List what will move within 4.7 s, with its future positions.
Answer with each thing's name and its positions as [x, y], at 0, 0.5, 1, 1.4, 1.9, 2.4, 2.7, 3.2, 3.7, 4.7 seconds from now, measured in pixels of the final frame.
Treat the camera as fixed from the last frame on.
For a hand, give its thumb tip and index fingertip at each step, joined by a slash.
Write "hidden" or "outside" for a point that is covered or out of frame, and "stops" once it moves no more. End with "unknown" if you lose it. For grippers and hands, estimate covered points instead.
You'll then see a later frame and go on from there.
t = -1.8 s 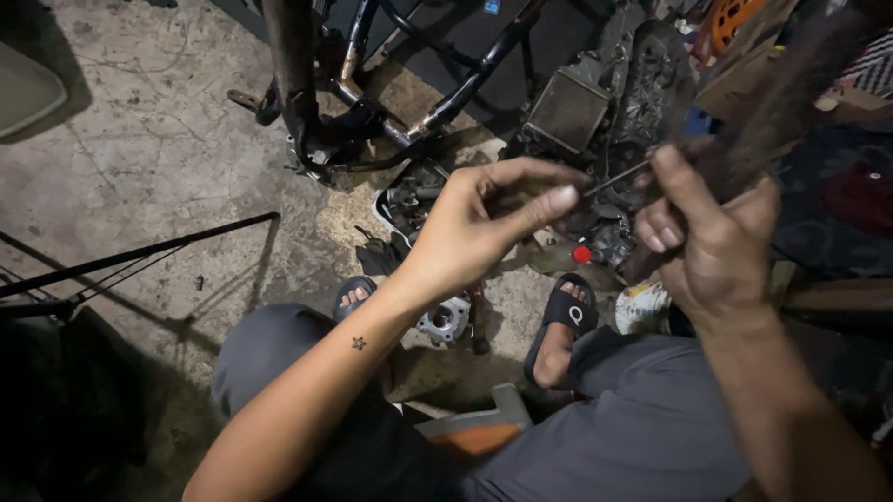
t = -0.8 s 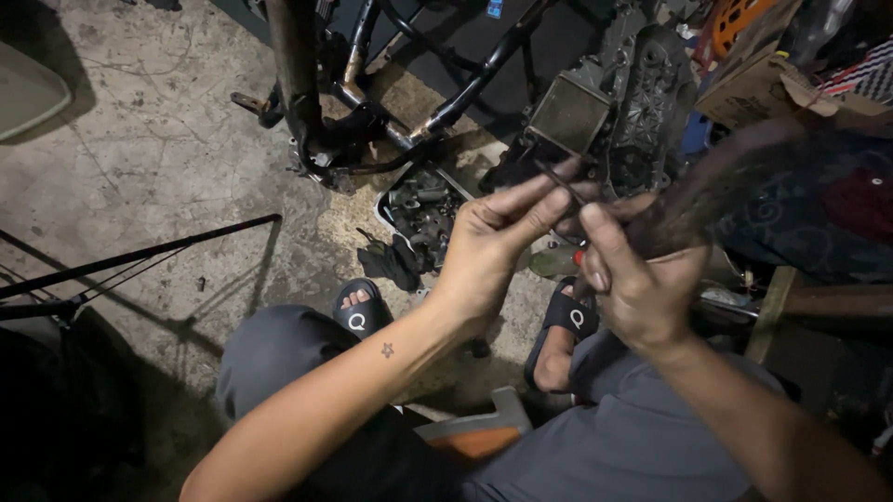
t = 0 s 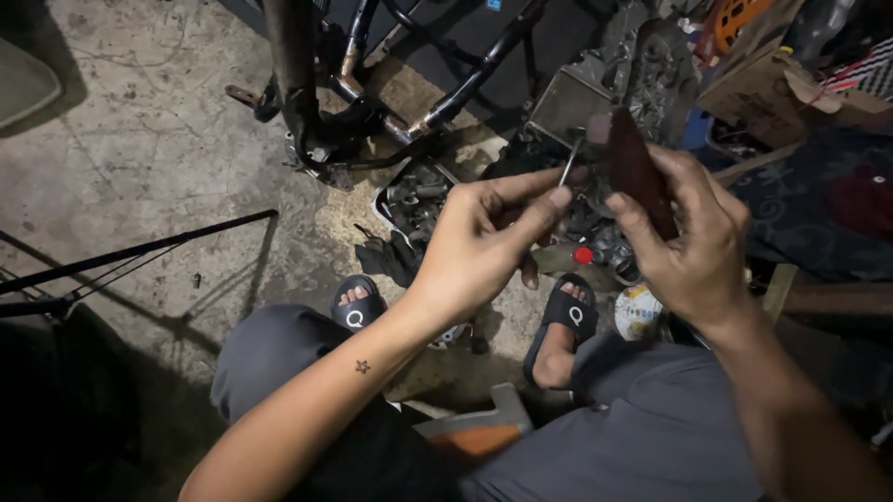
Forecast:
metal engine valve: [569, 165] [552, 168] [546, 175] [546, 165] [545, 151] [558, 159] [547, 158] [569, 166] [573, 166] [557, 163]
dark red wire brush: [639, 174] [619, 181] [614, 185] [601, 191] [652, 179] [635, 172] [641, 174] [601, 184] [652, 149] [594, 174]
left hand: [566, 198]/[580, 174] [555, 192]/[567, 193] [548, 191]/[560, 201] [548, 185]/[547, 234] [536, 176]/[560, 205] [549, 184]/[567, 218] [540, 182]/[558, 216] [557, 186]/[571, 211] [568, 194]/[580, 218] [554, 187]/[568, 210]
right hand: [616, 200]/[642, 154] [607, 199]/[634, 160] [594, 208]/[620, 162] [588, 216]/[607, 170] [626, 196]/[661, 161] [601, 188]/[637, 155] [604, 183]/[637, 150] [580, 196]/[601, 171] [618, 199]/[604, 170] [573, 197]/[586, 178]

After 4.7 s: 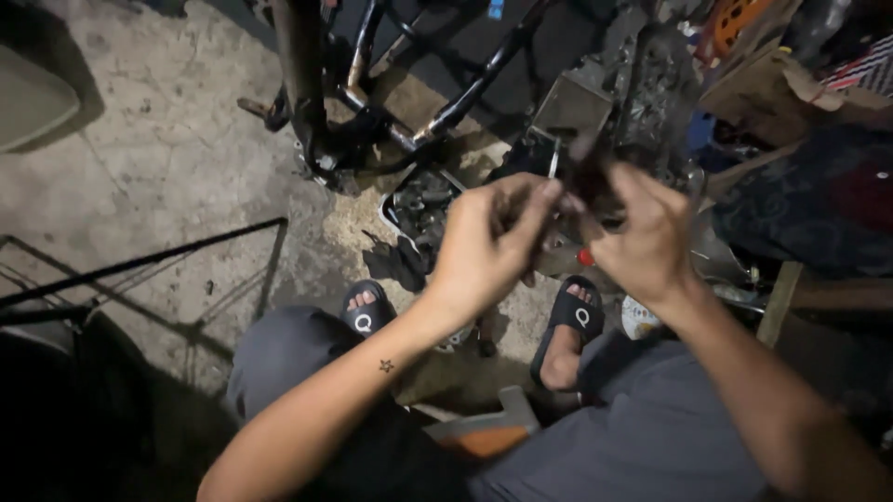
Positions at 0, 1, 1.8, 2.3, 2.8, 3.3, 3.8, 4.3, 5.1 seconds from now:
dark red wire brush: [592, 173] [595, 170] [592, 177] [583, 181] [612, 165] [597, 181] [637, 165] [638, 156] [628, 155]
left hand: [551, 184]/[566, 206] [539, 187]/[546, 196] [530, 178]/[540, 187] [540, 179]/[550, 222] [552, 181]/[563, 210] [554, 186]/[543, 229] [543, 176]/[548, 215] [542, 177]/[539, 216] [531, 171]/[529, 207]
right hand: [572, 196]/[584, 177] [576, 177]/[601, 159] [568, 198]/[590, 192] [562, 194]/[578, 182] [594, 175]/[616, 151] [589, 182]/[608, 151] [620, 162]/[641, 159] [612, 166]/[644, 157] [609, 165]/[630, 169]

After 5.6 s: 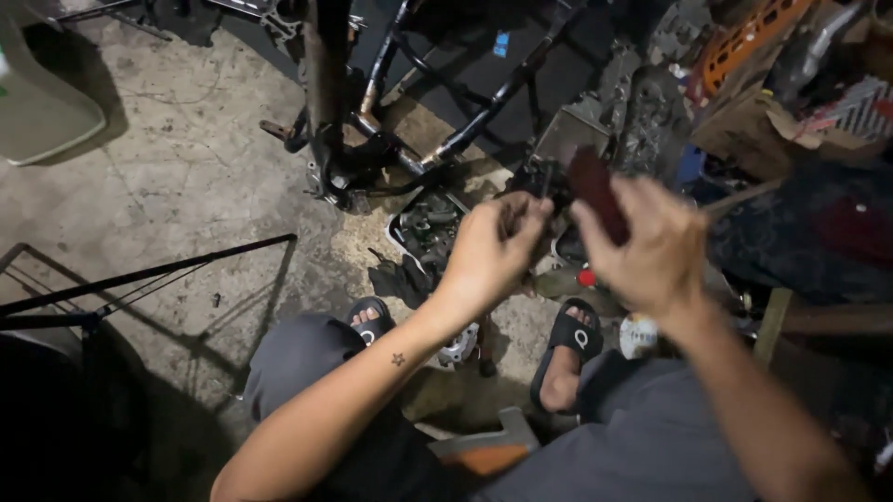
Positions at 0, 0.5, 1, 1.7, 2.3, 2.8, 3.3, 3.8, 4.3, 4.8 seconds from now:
metal engine valve: [547, 185] [546, 187] [546, 189] [551, 199] [549, 186] [552, 189] [575, 200] [600, 226] [606, 228] [597, 233]
dark red wire brush: [597, 195] [602, 206] [638, 183] [595, 211] [618, 196] [610, 196] [676, 195] [701, 198] [721, 211] [710, 215]
left hand: [549, 209]/[544, 240] [546, 207]/[536, 242] [546, 218]/[545, 239] [548, 218]/[551, 241] [546, 204]/[535, 244] [551, 207]/[542, 250] [572, 230]/[570, 237] [581, 243]/[567, 247] [590, 246]/[592, 216] [596, 249]/[593, 219]
right hand: [581, 204]/[599, 197] [579, 212]/[601, 197] [612, 195]/[638, 182] [579, 224]/[597, 214] [596, 210]/[624, 203] [587, 208]/[614, 197] [651, 208]/[655, 185] [650, 208]/[641, 200] [650, 236]/[643, 211] [635, 243]/[631, 219]

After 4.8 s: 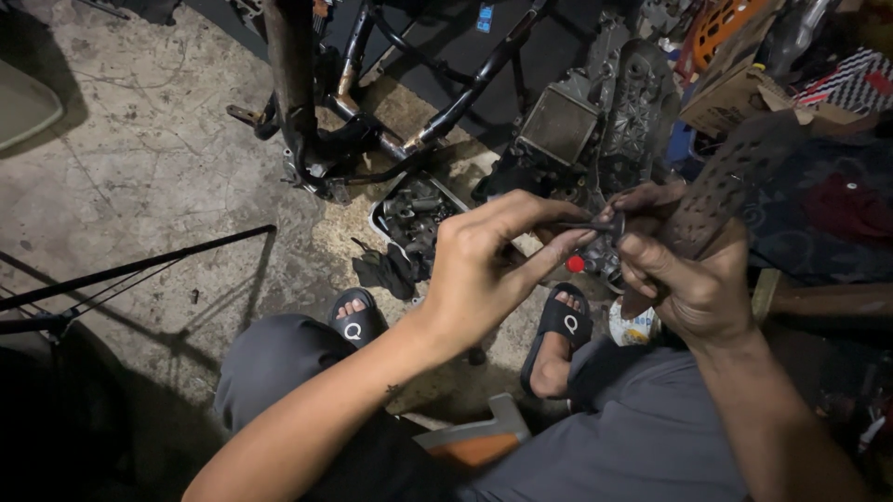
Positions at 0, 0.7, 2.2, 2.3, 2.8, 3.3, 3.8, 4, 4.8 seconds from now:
metal engine valve: [585, 226] [575, 229] [578, 213] [578, 212] [497, 125] [492, 157] [418, 159] [405, 153] [358, 127]
dark red wire brush: [706, 204] [695, 210] [700, 204] [699, 206] [652, 215] [533, 283] [494, 323] [497, 326] [509, 335]
left hand: [584, 244]/[580, 211] [581, 247]/[580, 222] [586, 241]/[580, 221] [584, 239]/[581, 223] [504, 159]/[518, 159] [494, 180]/[493, 149] [419, 181]/[430, 188] [398, 171]/[395, 184] [355, 131]/[345, 151]
right hand: [625, 235]/[621, 209] [620, 240]/[621, 215] [621, 230]/[617, 213] [617, 234]/[615, 217] [603, 214]/[620, 196] [519, 289]/[541, 271] [482, 317]/[505, 290] [467, 284]/[473, 275] [376, 252]/[378, 250]

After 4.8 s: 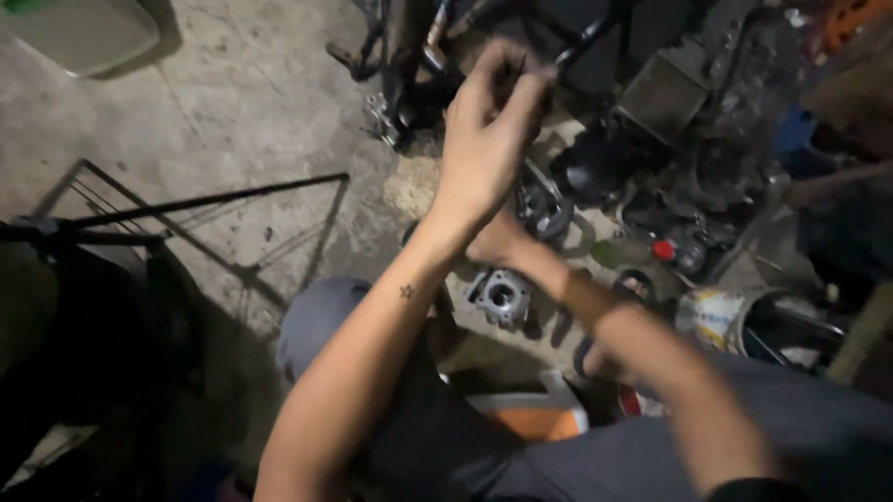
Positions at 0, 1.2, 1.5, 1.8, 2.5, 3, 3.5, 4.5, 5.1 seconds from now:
metal engine valve: [553, 67] [816, 163] [811, 165] [808, 167] [799, 171] [793, 176] [789, 163] [782, 138] [781, 161]
dark gray rag: hidden [830, 193] [845, 218] outside [819, 191] [880, 221] [855, 209] [780, 180] [799, 213]
left hand: [547, 71]/[529, 94] [791, 174]/[790, 171] [792, 195]/[812, 169] [784, 162]/[794, 150] [776, 178]/[796, 169] [778, 169]/[795, 163] [791, 161]/[791, 151] [755, 185]/[763, 129] [776, 189]/[784, 171]
right hand: [473, 213]/[473, 211] [792, 196]/[839, 164] [835, 174]/[867, 158] outside [786, 196]/[816, 174] outside [868, 160]/[892, 134] [812, 183]/[843, 148] [800, 213]/[864, 185]

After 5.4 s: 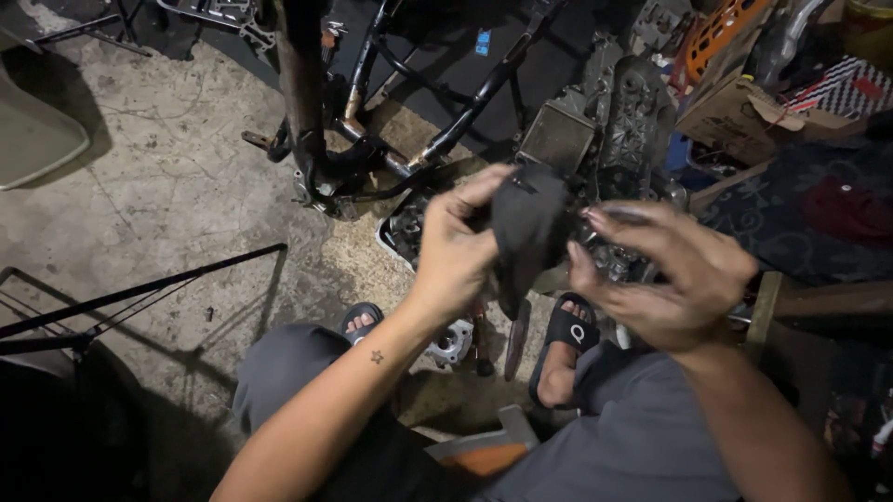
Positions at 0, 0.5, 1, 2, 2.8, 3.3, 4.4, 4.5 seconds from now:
metal engine valve: [547, 199] [571, 204] [564, 224] [616, 195] [598, 208] [559, 187] [471, 112] [472, 112]
dark red wire brush: [518, 339] [518, 339] [518, 339] [518, 339] [518, 339] [518, 339] [500, 340] [495, 339]
dark gray rag: [525, 234] [515, 214] [541, 255] [528, 243] [547, 268] [532, 256] [455, 165] [456, 164]
left hand: [538, 222]/[539, 185] [532, 213]/[534, 173] [557, 238]/[564, 216] [528, 217]/[542, 221] [561, 247]/[583, 230] [535, 221]/[549, 190] [452, 154]/[469, 162] [451, 155]/[465, 168]
right hand: [583, 242]/[608, 225] [618, 226]/[621, 216] [600, 253]/[616, 216] [657, 200]/[667, 174] [627, 204]/[624, 171] [624, 195]/[611, 152] [490, 343]/[506, 343] [484, 337]/[507, 336]

